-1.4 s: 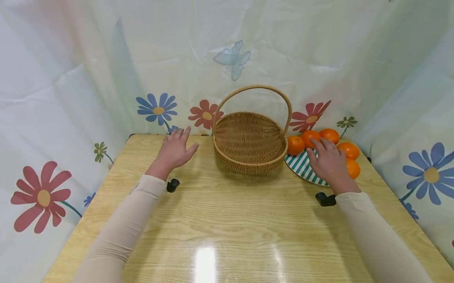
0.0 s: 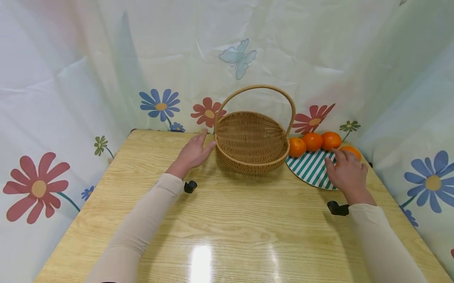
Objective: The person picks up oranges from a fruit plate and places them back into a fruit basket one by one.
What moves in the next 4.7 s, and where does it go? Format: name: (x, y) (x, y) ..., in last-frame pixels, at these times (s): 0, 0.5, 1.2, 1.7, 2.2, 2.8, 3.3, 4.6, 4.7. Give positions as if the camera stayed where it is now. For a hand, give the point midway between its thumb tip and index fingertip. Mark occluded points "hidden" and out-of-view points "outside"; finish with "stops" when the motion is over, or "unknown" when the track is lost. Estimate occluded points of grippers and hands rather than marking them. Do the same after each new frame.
orange: (350, 170) (350, 170) (350, 170) (342, 168) (338, 168) (333, 167) (324, 157) (285, 137) (279, 136)
right hand: (340, 152) (344, 157) (346, 163) (347, 167) (348, 169) (344, 167) (335, 159) (300, 142) (296, 142)

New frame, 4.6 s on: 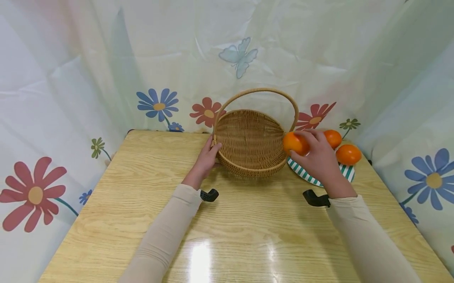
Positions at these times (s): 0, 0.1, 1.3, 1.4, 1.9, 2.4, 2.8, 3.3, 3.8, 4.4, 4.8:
orange: (295, 144) (290, 144) (265, 149) (263, 151) (258, 155) (256, 158) (248, 150) stops
right hand: (302, 143) (298, 142) (272, 150) (270, 151) (265, 155) (264, 157) (264, 156) (268, 154) (278, 148) (304, 137) (309, 137)

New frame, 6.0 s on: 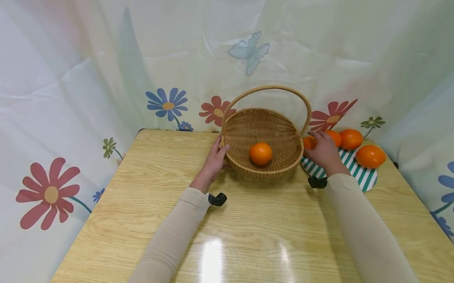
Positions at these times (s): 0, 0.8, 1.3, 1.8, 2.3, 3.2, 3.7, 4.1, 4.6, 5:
orange: (311, 145) (309, 145) (310, 147) (313, 150) (314, 149) (317, 145) (315, 143) (313, 141) (304, 140) (299, 140)
right hand: (314, 140) (313, 146) (316, 146) (320, 148) (322, 147) (326, 145) (324, 144) (322, 142) (313, 141) (308, 142)

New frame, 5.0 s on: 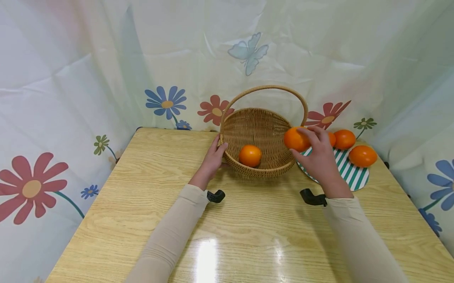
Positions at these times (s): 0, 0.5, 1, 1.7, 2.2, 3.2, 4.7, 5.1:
orange: (297, 139) (288, 142) (282, 145) (274, 148) (271, 155) stops
right hand: (305, 141) (296, 142) (289, 145) (281, 148) (278, 154) (279, 152) (308, 140) (319, 138)

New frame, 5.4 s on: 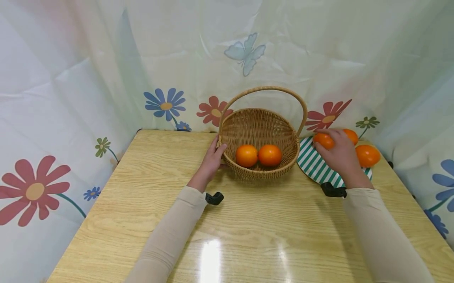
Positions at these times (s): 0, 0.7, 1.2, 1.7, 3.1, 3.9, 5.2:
orange: (367, 156) (367, 156) (367, 156) (367, 156) (361, 155) (359, 156) (343, 148)
right hand: (326, 137) (341, 133) (351, 135) (363, 138) (369, 150) (366, 151) (347, 144)

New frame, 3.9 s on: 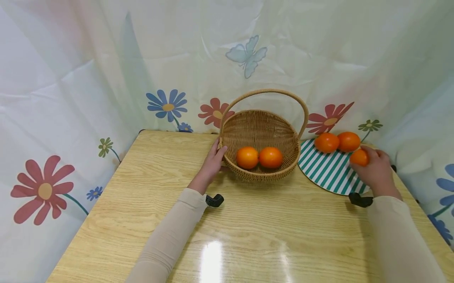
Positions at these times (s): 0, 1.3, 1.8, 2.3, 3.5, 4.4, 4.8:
orange: (361, 159) (345, 152) (335, 149) (327, 148) (302, 147) (282, 151) (275, 154)
right hand: (369, 154) (348, 147) (340, 144) (333, 143) (308, 146) (287, 148) (281, 152)

